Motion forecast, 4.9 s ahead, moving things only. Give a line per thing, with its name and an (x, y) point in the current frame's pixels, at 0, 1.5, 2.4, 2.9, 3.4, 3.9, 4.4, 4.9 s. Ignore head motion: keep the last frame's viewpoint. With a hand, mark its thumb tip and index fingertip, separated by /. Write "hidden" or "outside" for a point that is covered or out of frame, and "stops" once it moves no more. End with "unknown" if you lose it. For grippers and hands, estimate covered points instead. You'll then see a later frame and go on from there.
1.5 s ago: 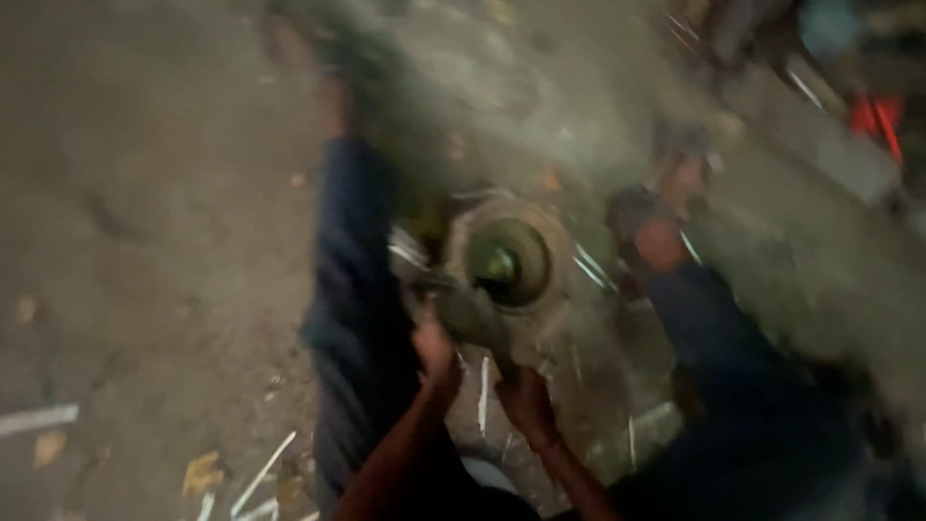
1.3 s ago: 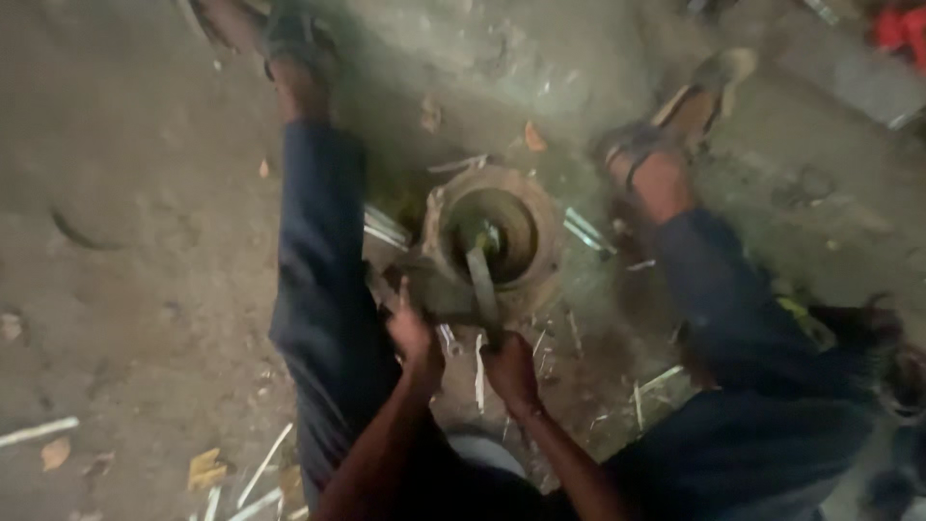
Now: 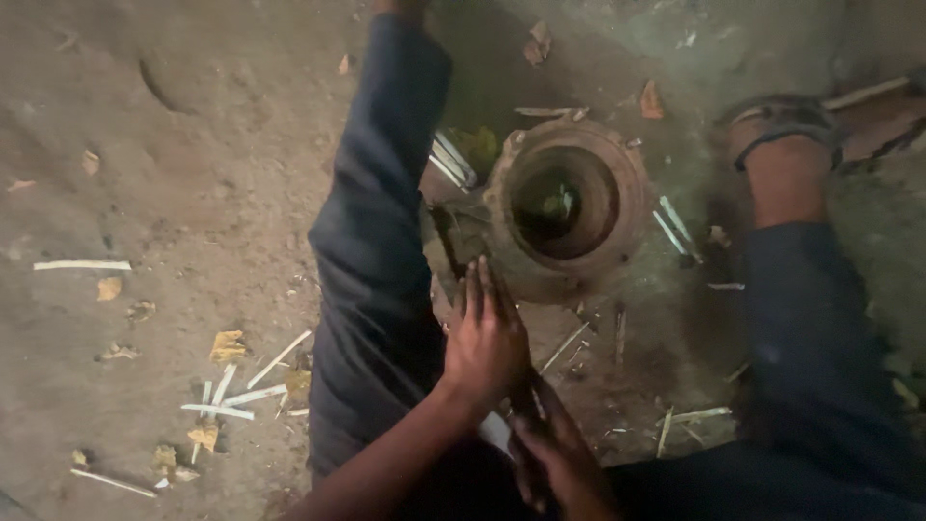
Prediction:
flat metal file: (518, 379) (509, 298) (488, 297) (497, 312) (493, 285) (508, 292) (502, 337) (495, 344)
left hand: (515, 325)/(495, 277) (523, 330)/(506, 264) (511, 329)/(486, 261) (505, 328)/(490, 268) (503, 311)/(480, 229) (516, 323)/(493, 228) (513, 333)/(498, 242) (496, 347)/(487, 260)
right hand: (519, 416)/(528, 381) (513, 369)/(507, 387) (505, 354)/(500, 375) (513, 360)/(519, 419) (511, 362)/(511, 393) (523, 363)/(515, 396) (517, 394)/(514, 425) (506, 406)/(500, 439)

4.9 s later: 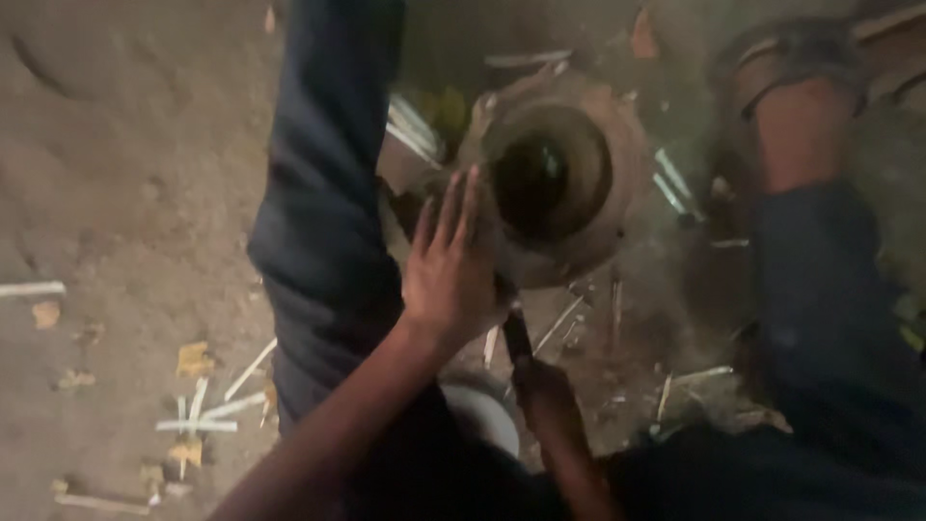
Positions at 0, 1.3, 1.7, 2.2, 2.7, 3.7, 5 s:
flat metal file: (505, 284) (499, 288) (494, 242) (472, 255) (463, 227) (477, 253) (476, 227)
left hand: (509, 286)/(488, 181) (512, 266)/(482, 162) (501, 252)/(469, 175) (493, 275)/(436, 150) (462, 251)/(436, 157) (486, 279)/(454, 162) (477, 259)/(444, 152)
right hand: (522, 352)/(519, 388) (515, 346)/(515, 391) (520, 333)/(524, 377) (499, 337)/(497, 377) (498, 322)/(499, 364) (498, 343)/(501, 382) (496, 343)/(495, 385)

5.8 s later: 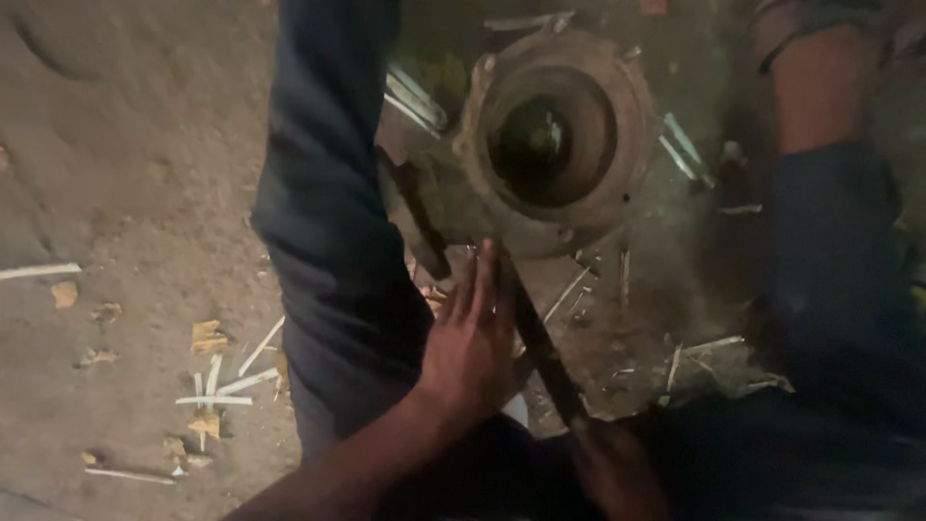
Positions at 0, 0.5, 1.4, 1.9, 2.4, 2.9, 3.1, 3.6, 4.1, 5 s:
flat metal file: (530, 326) (585, 356) (523, 273) (529, 272) (542, 258) (532, 244) (498, 258) (516, 241) (528, 245) (507, 253)
left hand: (538, 354)/(500, 263) (577, 386)/(528, 286) (540, 331)/(550, 321) (554, 324)/(538, 324) (557, 340)/(535, 310) (542, 315)/(522, 298) (532, 306)/(517, 300) (533, 311)/(534, 298) (537, 319)/(528, 305) (532, 314)/(524, 309)
right hand: (579, 429)/(582, 445) (616, 487)/(622, 448) (533, 344)/(534, 326) (537, 348)/(546, 327) (526, 348)/(539, 335) (517, 328)/(536, 310) (507, 328)/(520, 309) (519, 317)/(532, 307) (517, 326)/(523, 323) (520, 330)/(529, 311)

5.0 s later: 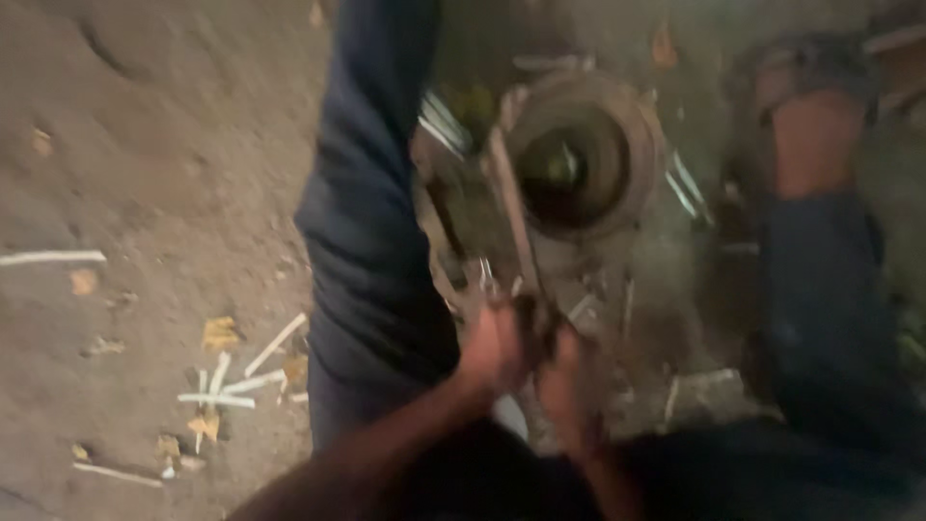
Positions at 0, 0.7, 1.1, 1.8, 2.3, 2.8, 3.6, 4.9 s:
flat metal file: (527, 260) (524, 275) (514, 275) (513, 289) (528, 305) (539, 307) (559, 318) (616, 308)
left hand: (550, 319)/(540, 315) (547, 310)/(538, 310) (540, 312)/(528, 323) (539, 359)/(537, 354) (555, 366)/(552, 358) (567, 371)/(563, 361) (578, 370)/(572, 357) (589, 362)/(580, 357)
right hand: (534, 337)/(543, 320) (533, 332)/(532, 326) (551, 323)/(549, 328) (496, 275)/(518, 290) (515, 301)/(530, 305) (531, 307)/(539, 303) (541, 310)/(552, 317) (627, 271)/(610, 278)

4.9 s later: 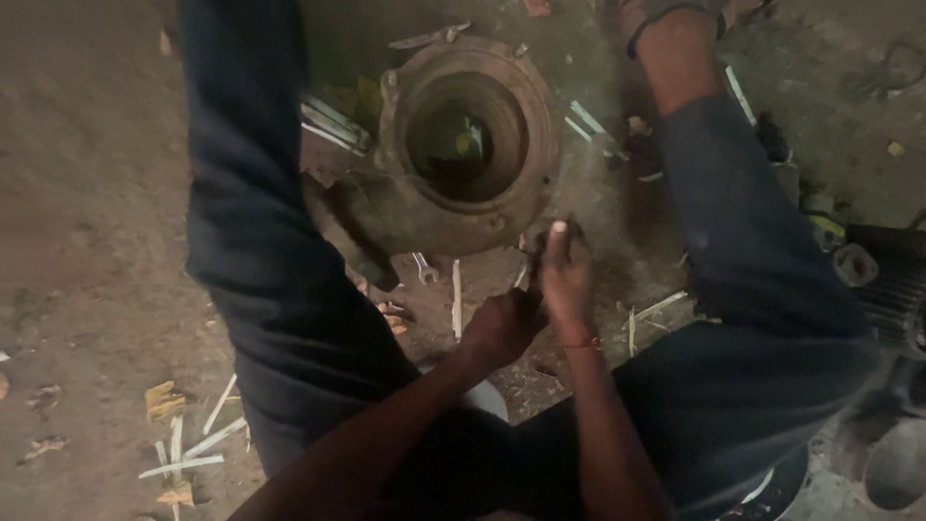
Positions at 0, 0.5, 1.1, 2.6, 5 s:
flat metal file: (553, 260) (555, 205) (549, 205) (556, 222) (531, 262)
round rusty pump casing: (453, 148) (453, 148) (453, 148) (456, 156) (387, 179)
left hand: (543, 316)/(535, 314) (553, 328)/(528, 326) (512, 314)/(494, 310) (383, 223)/(367, 175) (287, 87)/(269, 57)
right hand: (552, 224)/(542, 234) (554, 189)/(556, 200) (540, 196)/(543, 202) (546, 192)/(550, 202) (513, 251)/(513, 235)

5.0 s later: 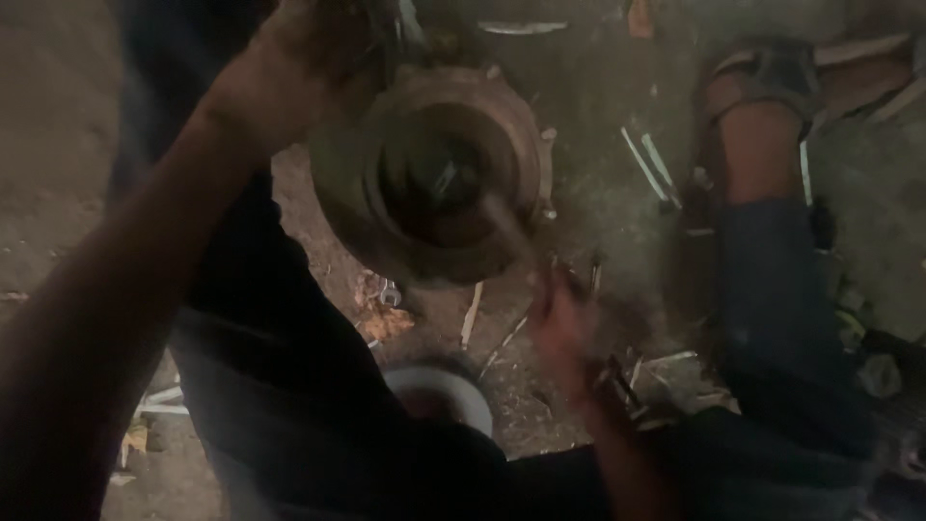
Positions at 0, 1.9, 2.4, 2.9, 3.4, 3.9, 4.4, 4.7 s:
flat metal file: (553, 292) (536, 258) (534, 266) (520, 301) (536, 276) (536, 267) (521, 278) (513, 298)
right hand: (537, 277)/(541, 260) (515, 296)/(533, 261) (527, 269)/(524, 293) (518, 281)/(509, 299) (525, 237)/(523, 248) (537, 270)/(533, 286) (524, 289)/(513, 315) (520, 303)/(513, 320)

